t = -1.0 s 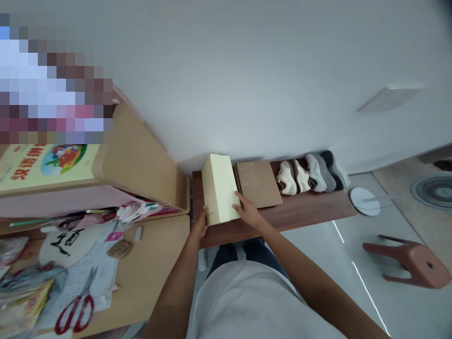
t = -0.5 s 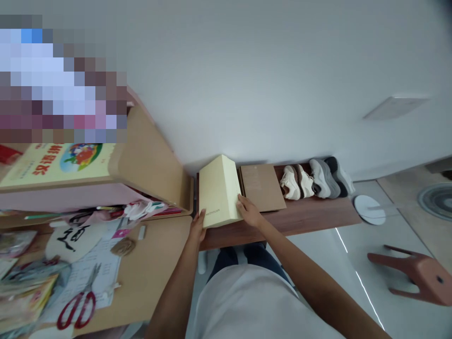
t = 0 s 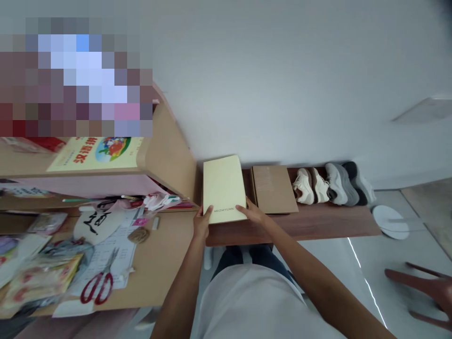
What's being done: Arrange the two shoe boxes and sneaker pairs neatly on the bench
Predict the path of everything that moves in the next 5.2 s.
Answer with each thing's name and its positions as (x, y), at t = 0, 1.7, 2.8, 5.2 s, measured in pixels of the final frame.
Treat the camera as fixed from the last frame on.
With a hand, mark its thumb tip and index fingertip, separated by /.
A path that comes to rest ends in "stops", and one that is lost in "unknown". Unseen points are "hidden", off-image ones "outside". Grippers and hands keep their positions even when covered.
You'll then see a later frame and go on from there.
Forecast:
brown cardboard shoe box: (274, 189) (274, 189) (277, 187) (281, 183)
left hand: (211, 205)/(208, 202) (246, 198)/(237, 191) (259, 195)/(260, 197) (265, 198)/(264, 200)
right hand: (236, 207)/(239, 194) (273, 195)/(276, 184) (287, 197)/(294, 188) (306, 195)/(303, 182)

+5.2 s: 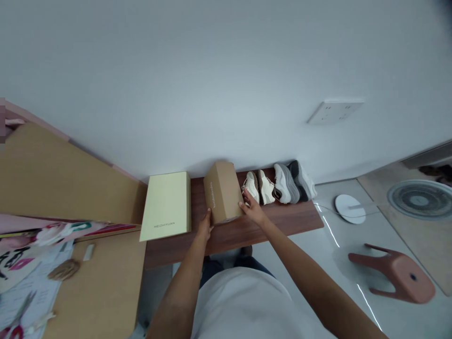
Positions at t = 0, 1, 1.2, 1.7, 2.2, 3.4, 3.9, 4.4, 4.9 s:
brown cardboard shoe box: (223, 192) (213, 194) stops
left hand: (209, 209)/(212, 210) (202, 212)/(198, 206) (203, 212)/(198, 207) (201, 213)/(196, 207) (201, 212)/(195, 206) (250, 208)/(243, 198) (250, 207)/(249, 200) (251, 204)/(252, 196) (249, 200)/(250, 194)
right hand: (239, 203)/(243, 188) (228, 207)/(232, 198) (228, 207)/(231, 199) (228, 208)/(229, 201) (226, 207)/(228, 201) (273, 203)/(269, 195) (270, 203)/(268, 199) (268, 198)/(265, 194) (267, 198)/(262, 196)

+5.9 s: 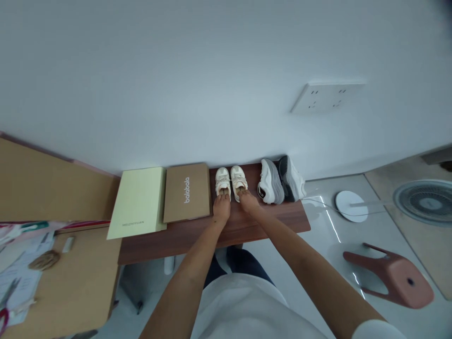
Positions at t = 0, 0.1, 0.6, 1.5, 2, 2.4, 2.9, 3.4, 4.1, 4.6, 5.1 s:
gray and white sneaker: (270, 182) (270, 182) (270, 182) (271, 180) (271, 178) (262, 180) (260, 178) (259, 178) (260, 183) stops
gray and white sneaker: (292, 178) (292, 178) (292, 178) (290, 177) (292, 178) (284, 177) (279, 177) (277, 178) (279, 182) stops
left hand: (225, 201)/(228, 197) (225, 201)/(228, 195) (257, 199)/(258, 189) (269, 202)/(266, 199) (270, 202)/(272, 197) (271, 204)/(270, 200) (268, 200)/(269, 197) (267, 199)/(267, 198) (257, 213)/(259, 212) (158, 253)/(164, 253) (107, 225)/(123, 224)
right hand: (243, 200)/(238, 197) (242, 199)/(238, 195) (280, 189)/(278, 183) (299, 200)/(300, 195) (301, 198)/(299, 193) (293, 200)/(290, 197) (288, 199)/(285, 195) (285, 199)/(282, 196) (279, 215)/(275, 209) (238, 245)/(233, 241) (137, 224)/(150, 216)

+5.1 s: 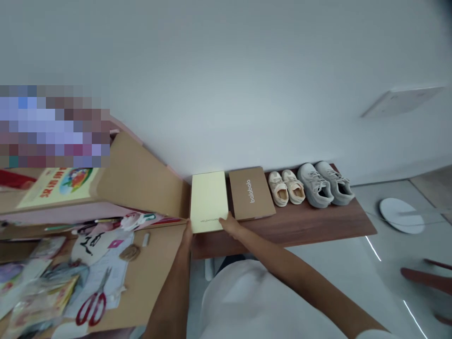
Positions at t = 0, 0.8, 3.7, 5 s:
pale yellow shoe box: (209, 201) (209, 203) (218, 198) (213, 202)
gray and white sneaker: (315, 186) (315, 186) (326, 184) (323, 190)
gray and white sneaker: (335, 184) (335, 184) (347, 181) (343, 186)
left hand: (191, 218)/(200, 219) (225, 241)/(224, 224) (319, 199)/(316, 200) (219, 231)/(208, 217)
right hand: (217, 218)/(221, 213) (225, 220)/(224, 219) (362, 192)/(355, 193) (273, 216)/(258, 212)

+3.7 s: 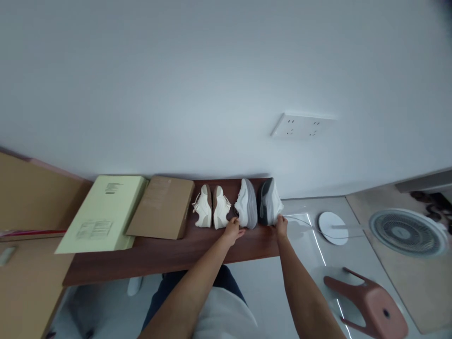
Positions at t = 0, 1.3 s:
gray and white sneaker: (246, 203) (227, 213)
gray and white sneaker: (271, 201) (242, 212)
left hand: (240, 218)/(240, 218) (100, 255)/(91, 235)
right hand: (279, 214)/(277, 214) (178, 236)/(164, 230)

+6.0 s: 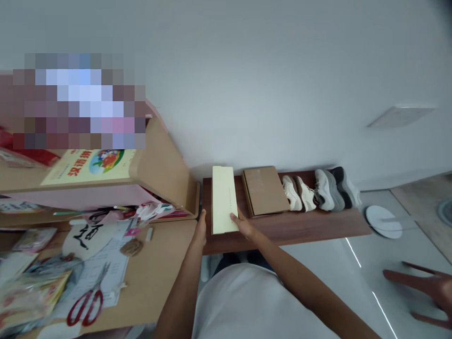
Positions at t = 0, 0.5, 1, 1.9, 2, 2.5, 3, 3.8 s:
right hand: (231, 214)/(230, 202) (239, 213)/(240, 201) (232, 214)/(234, 203) (230, 214)/(231, 209) (230, 214)/(231, 209) (230, 214)/(231, 208) (233, 212)/(239, 202) (277, 196)/(279, 188)

